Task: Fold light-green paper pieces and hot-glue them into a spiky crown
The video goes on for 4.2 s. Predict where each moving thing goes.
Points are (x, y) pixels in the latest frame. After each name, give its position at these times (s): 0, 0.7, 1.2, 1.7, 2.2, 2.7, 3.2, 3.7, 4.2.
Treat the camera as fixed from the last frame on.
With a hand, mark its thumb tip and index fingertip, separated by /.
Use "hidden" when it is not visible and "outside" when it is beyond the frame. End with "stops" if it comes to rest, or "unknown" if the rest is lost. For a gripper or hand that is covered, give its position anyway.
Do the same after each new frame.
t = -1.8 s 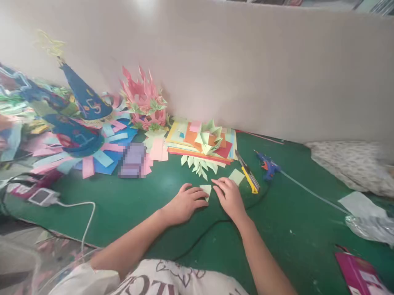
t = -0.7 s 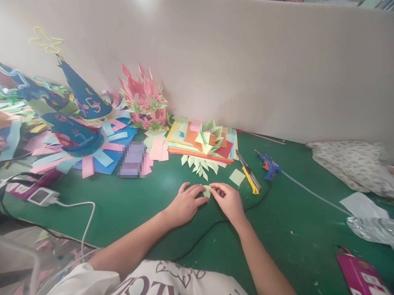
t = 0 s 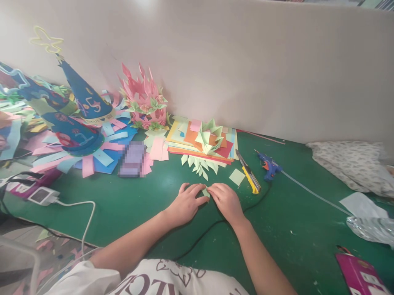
right hand: (211, 189)/(205, 190) (211, 190)/(206, 191) (214, 190)/(208, 189) (213, 190)/(209, 192) (215, 191)/(211, 194) (215, 191)/(211, 194) (217, 190)/(212, 191) (212, 198)/(207, 191) (210, 195)/(207, 199)

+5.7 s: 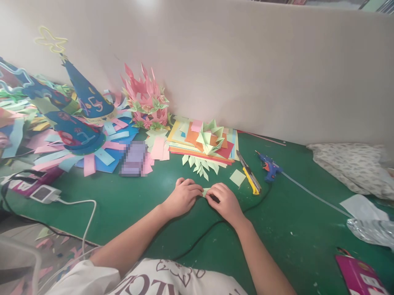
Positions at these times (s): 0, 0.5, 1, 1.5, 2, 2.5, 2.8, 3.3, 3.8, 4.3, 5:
left hand: (196, 194)/(203, 198) (205, 193)/(203, 196) (203, 192)/(203, 196) (203, 192)/(205, 195) (200, 192)/(204, 195) (197, 199)/(206, 198) stops
right hand: (208, 193)/(208, 199) (209, 193)/(209, 197) (210, 194)/(210, 197) (212, 196)/(205, 197) (212, 200)/(204, 198) (213, 200)/(204, 197) (213, 201)/(204, 198) (217, 199)/(211, 202) (209, 194)/(204, 185) (209, 192)/(207, 191) (209, 188)/(207, 189)

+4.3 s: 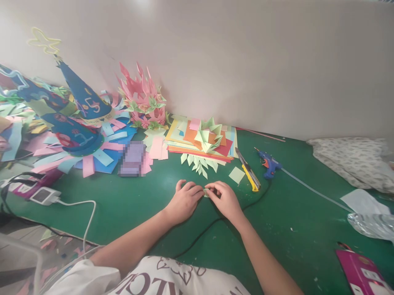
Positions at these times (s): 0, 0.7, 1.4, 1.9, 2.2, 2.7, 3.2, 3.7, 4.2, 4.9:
left hand: (195, 197)/(206, 194) (195, 196)/(205, 190) (195, 196)/(206, 190) (195, 195)/(204, 190) (195, 195)/(204, 190) (195, 195)/(205, 190) (196, 196)/(206, 190) (196, 196)/(204, 190) (201, 189)/(202, 191) (201, 187)/(201, 189)

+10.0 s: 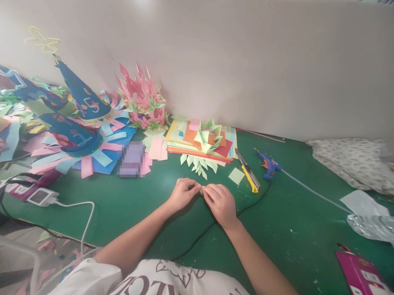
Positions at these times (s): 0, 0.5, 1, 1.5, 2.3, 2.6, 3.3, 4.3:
left hand: (201, 185)/(201, 194) (201, 185)/(202, 195) (200, 185)/(202, 192) (199, 184)/(203, 189) (201, 186)/(201, 189) (200, 184)/(202, 192) (201, 185)/(198, 190) (198, 192)/(200, 193)

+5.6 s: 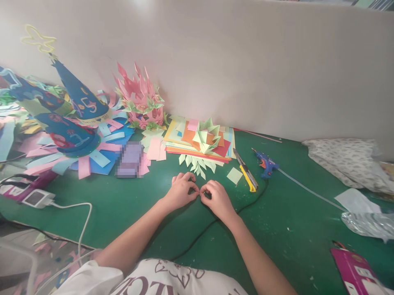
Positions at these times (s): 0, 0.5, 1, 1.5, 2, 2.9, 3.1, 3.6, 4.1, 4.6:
light-green paper piece: (200, 193) (200, 192) (202, 192) (202, 192) (207, 190) (206, 192) (205, 192) (212, 178) (210, 173) (210, 173)
left hand: (197, 192)/(197, 194) (197, 193)/(197, 194) (196, 192)/(197, 190) (199, 193)/(199, 192) (205, 191)/(203, 197) (205, 189)/(205, 195) (204, 190)/(204, 196) (194, 178)/(196, 180) (194, 179)/(195, 181) (197, 182)/(198, 185)
right hand: (204, 192)/(203, 195) (204, 191)/(202, 193) (204, 191)/(201, 190) (205, 193)/(203, 191) (207, 188)/(206, 196) (209, 186)/(206, 194) (208, 186)/(207, 192) (216, 180)/(213, 181) (217, 177)/(212, 170) (229, 177)/(226, 178)

